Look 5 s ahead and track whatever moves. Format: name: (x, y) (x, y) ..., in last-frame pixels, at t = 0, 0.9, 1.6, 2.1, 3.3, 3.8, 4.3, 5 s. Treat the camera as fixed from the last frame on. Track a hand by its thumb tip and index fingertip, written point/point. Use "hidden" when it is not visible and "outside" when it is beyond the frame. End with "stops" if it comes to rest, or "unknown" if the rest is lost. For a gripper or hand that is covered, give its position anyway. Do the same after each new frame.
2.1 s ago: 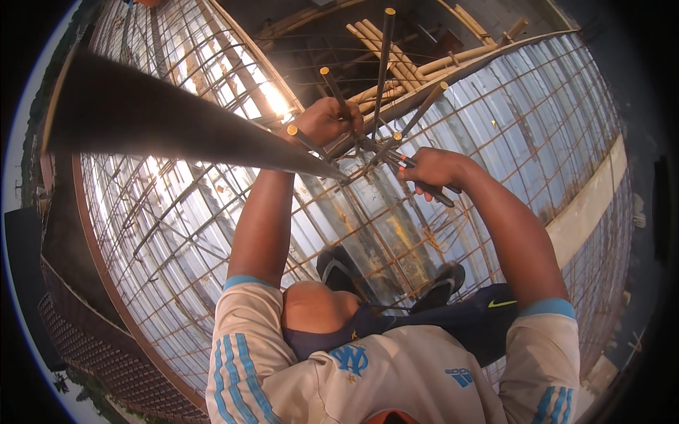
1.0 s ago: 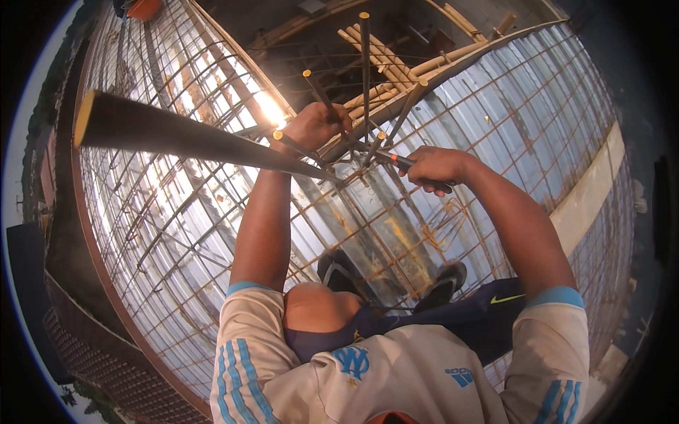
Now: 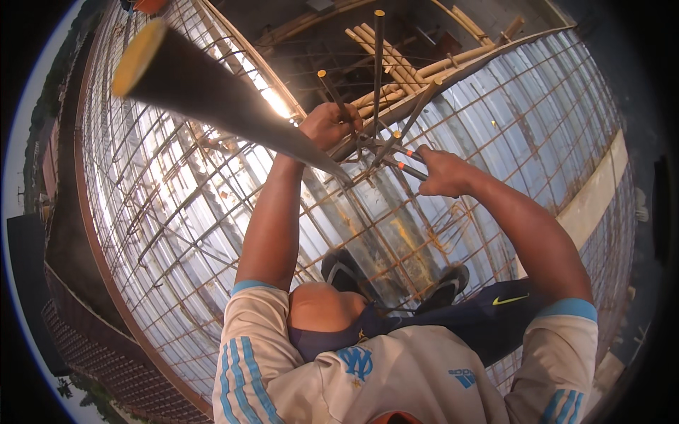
right hand: (424, 186)/(422, 158) (422, 175)/(428, 173) (408, 191)/(415, 197) (412, 166)/(420, 156) (418, 194)/(426, 191) (427, 187)/(425, 173) (425, 179)/(424, 165) (415, 185)/(425, 189)

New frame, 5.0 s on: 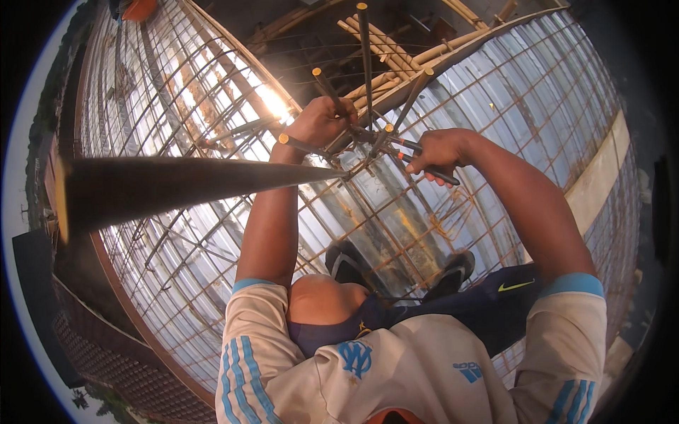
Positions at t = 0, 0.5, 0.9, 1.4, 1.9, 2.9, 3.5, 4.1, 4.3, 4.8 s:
right hand: (413, 172)/(423, 176) (422, 152)/(413, 130) (418, 153)/(419, 144) (421, 159)/(428, 158) (404, 157)/(416, 156) (420, 156)/(418, 142) (411, 172)/(419, 169) (419, 154)/(415, 138) (415, 173)/(411, 162) (410, 163)/(414, 152)

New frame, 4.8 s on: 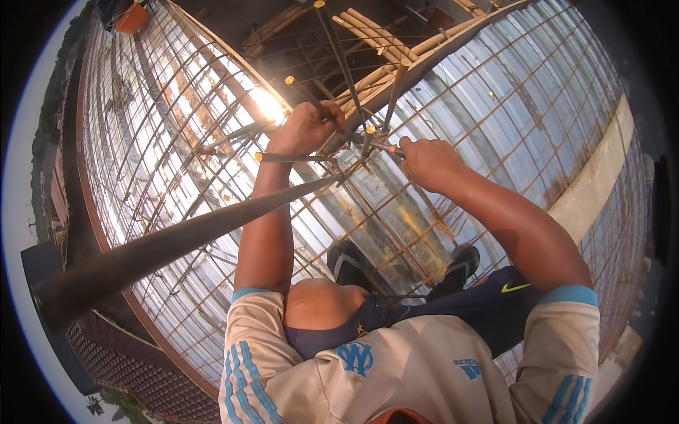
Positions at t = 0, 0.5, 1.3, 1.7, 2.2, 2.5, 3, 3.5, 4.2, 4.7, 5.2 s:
metal pincers with black and orange handles: (394, 149) (398, 140) (398, 151) (396, 160) (405, 157) (405, 157) (461, 200) (463, 186) (458, 211) (463, 196) (470, 184)
left hand: (336, 121)/(341, 124) (340, 124)/(342, 123) (340, 125)/(344, 125) (339, 125)/(344, 125) (341, 123)/(346, 124) (338, 122)/(343, 122) (338, 123)/(346, 118) (334, 217)/(333, 210) (400, 201)/(405, 190) (401, 191)/(395, 148) (431, 180)/(434, 163)
right hand: (406, 160)/(410, 148) (414, 142)/(409, 131) (410, 159)/(412, 144) (403, 178)/(410, 172) (421, 171)/(419, 177) (426, 175)/(417, 157) (481, 215)/(468, 207) (484, 203)/(473, 202) (481, 223)/(474, 224) (484, 212)/(460, 206) (487, 202)/(466, 191)

